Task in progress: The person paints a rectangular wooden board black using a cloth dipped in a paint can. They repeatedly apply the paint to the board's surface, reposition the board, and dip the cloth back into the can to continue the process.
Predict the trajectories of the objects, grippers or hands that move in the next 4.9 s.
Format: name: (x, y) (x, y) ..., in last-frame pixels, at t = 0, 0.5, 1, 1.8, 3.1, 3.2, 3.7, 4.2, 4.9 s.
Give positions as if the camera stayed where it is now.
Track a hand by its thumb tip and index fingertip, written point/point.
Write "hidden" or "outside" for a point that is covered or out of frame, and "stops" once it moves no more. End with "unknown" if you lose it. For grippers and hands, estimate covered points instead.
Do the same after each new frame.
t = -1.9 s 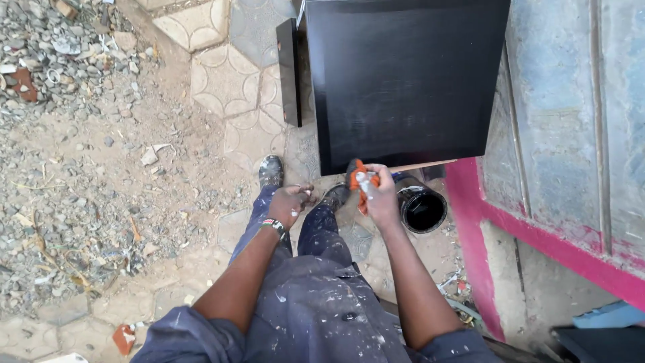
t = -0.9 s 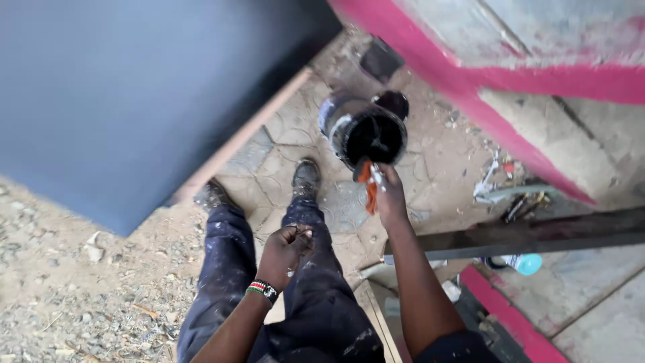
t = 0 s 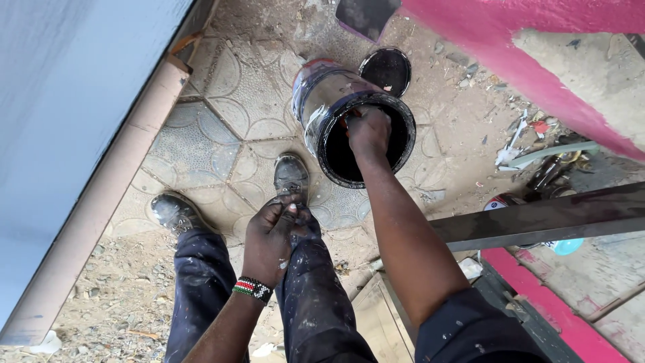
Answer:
orange cloth pad soaked with black paint: (349, 121) (346, 123) (355, 155) (345, 153) (349, 155) (356, 164) (250, 254) (161, 335) (137, 335)
left hand: (292, 205)/(303, 199) (301, 200)/(305, 192) (320, 185)/(318, 166) (317, 186)/(313, 162) (316, 195)/(317, 173) (310, 203)/(314, 187) (88, 361)/outside outside outside
right hand: (352, 115)/(350, 112) (351, 118)/(346, 122) (353, 144)/(351, 135) (346, 138)/(343, 142) (357, 135)/(353, 145) (369, 144)/(360, 154) (272, 249)/(246, 240) (177, 332)/(156, 337) (148, 317)/(125, 329)

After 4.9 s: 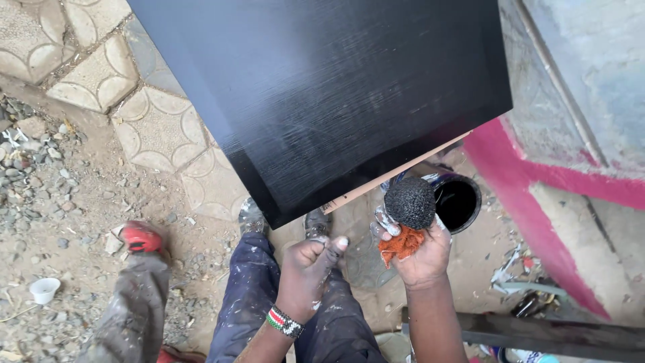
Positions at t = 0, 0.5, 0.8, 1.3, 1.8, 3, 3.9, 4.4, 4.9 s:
orange cloth pad soaked with black paint: (407, 217) (429, 170) (425, 162) (409, 148) (289, 199) (551, 86) (446, 105) (487, 80) (219, 188)
left hand: (345, 240)/(334, 270) (293, 195)/(286, 205) (323, 143)/(317, 143) (335, 94)/(322, 90) (334, 73)/(315, 86) (326, 69)/(302, 87) (324, 73)/(301, 86) (319, 69)/(297, 87) (340, 47)/(295, 79)
right hand: (423, 207)/(405, 211) (443, 162)/(432, 158) (438, 153)/(432, 147) (408, 149)/(415, 145) (302, 202)/(299, 201) (554, 95)/(550, 83) (452, 106)/(443, 102) (494, 91)/(489, 88) (225, 198)/(232, 205)

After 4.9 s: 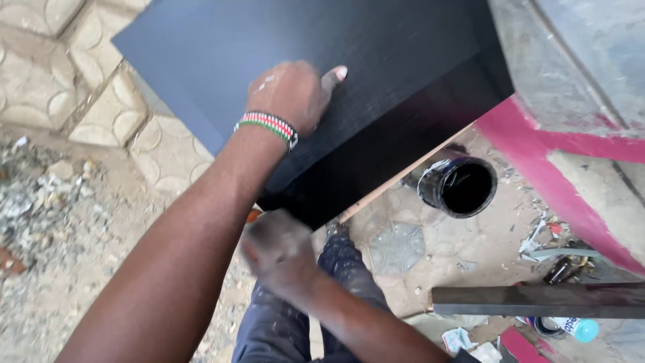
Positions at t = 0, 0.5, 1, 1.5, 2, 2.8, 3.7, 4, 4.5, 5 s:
orange cloth pad soaked with black paint: (252, 217) (413, 95) (485, 48) (185, 265) (462, 219) (448, 183) (455, 205) (459, 203) (461, 202) (478, 207)
left hand: (346, 65)/(306, 100) (348, 50)/(314, 118) (340, 45)/(310, 115) (342, 38)/(307, 108) (413, 253)/(411, 267) (425, 234)/(425, 239) (439, 218)/(434, 202) (434, 221)/(430, 202) (428, 221)/(427, 202) (444, 227)/(448, 220)
right hand: (259, 225)/(266, 231) (413, 108)/(412, 94) (489, 54)/(486, 54) (194, 257)/(196, 246) (466, 218)/(466, 209) (449, 183)/(445, 177) (454, 201)/(451, 196) (458, 190)/(459, 196) (461, 189)/(463, 195) (488, 195)/(477, 203)

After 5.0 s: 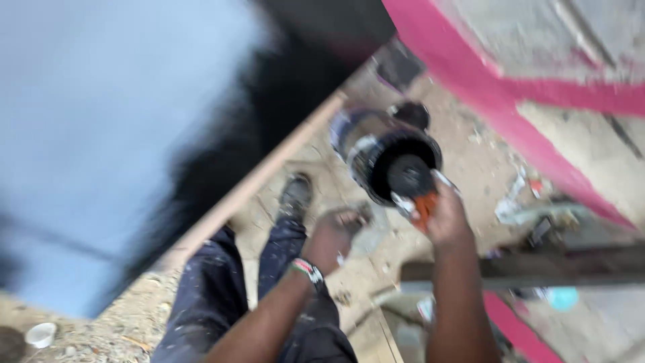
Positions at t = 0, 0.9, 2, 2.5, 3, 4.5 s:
orange cloth pad soaked with black paint: (414, 187) (91, 13) (46, 44) outside outside outside
left hand: (364, 222)/(370, 212) outside outside outside outside outside
right hand: (426, 171)/(412, 182) (90, 17)/(88, 7) (51, 59)/(43, 53) outside outside outside

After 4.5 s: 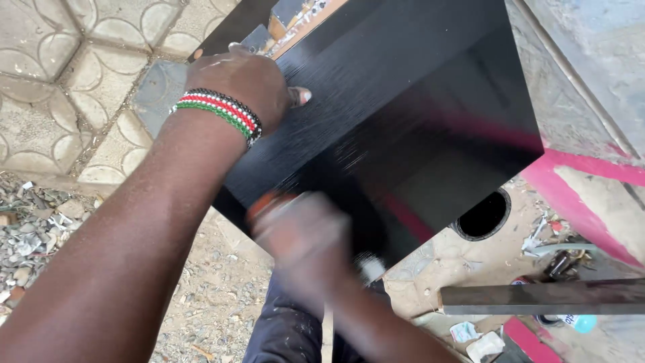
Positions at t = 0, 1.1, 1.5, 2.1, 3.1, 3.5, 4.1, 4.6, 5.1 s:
orange cloth pad soaked with black paint: (268, 210) (365, 282) (490, 245) (453, 200) (451, 202) (463, 217) (461, 218) (561, 221) (381, 111)
left hand: (310, 92)/(251, 71) (277, 62)/(247, 95) (488, 300)/(473, 303) (465, 258)/(453, 247) (465, 249)/(450, 239) (464, 242)/(452, 232) (462, 249)/(455, 232) (499, 261)/(478, 265) (288, 56)/(257, 64)
right hand: (279, 221)/(272, 234) (370, 286)/(371, 267) (497, 245)/(496, 235) (455, 198)/(453, 193) (453, 197)/(452, 192) (466, 211)/(466, 213) (464, 205)/(465, 211) (585, 213)/(551, 199) (388, 104)/(383, 95)

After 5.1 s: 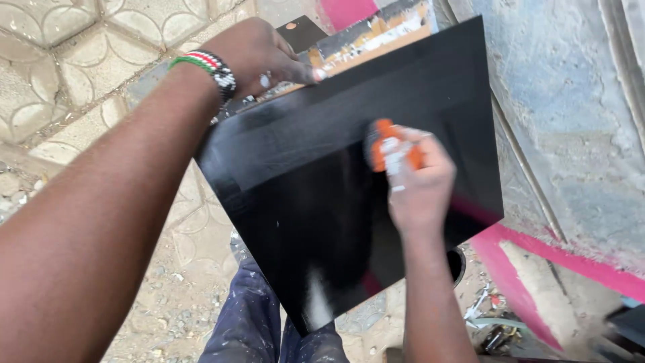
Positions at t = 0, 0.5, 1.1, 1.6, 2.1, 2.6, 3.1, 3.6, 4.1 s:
orange cloth pad soaked with black paint: (386, 147) (305, 167) (201, 206) (430, 114) (505, 73) (403, 95) (219, 177) (341, 99) (459, 52)
left hand: (320, 82)/(289, 83) (313, 106)/(284, 83) (316, 110)/(286, 79) (313, 110)/(278, 82) (314, 107)/(273, 85) (321, 108)/(281, 83) (286, 96)/(281, 89) (330, 57)/(269, 71) (285, 89)/(279, 74)
right hand: (394, 143)/(390, 135) (323, 165)/(327, 182) (194, 210)/(207, 229) (405, 124)/(399, 116) (514, 75)/(517, 61) (399, 100)/(397, 92) (214, 201)/(209, 196) (338, 104)/(339, 113) (472, 50)/(466, 60)

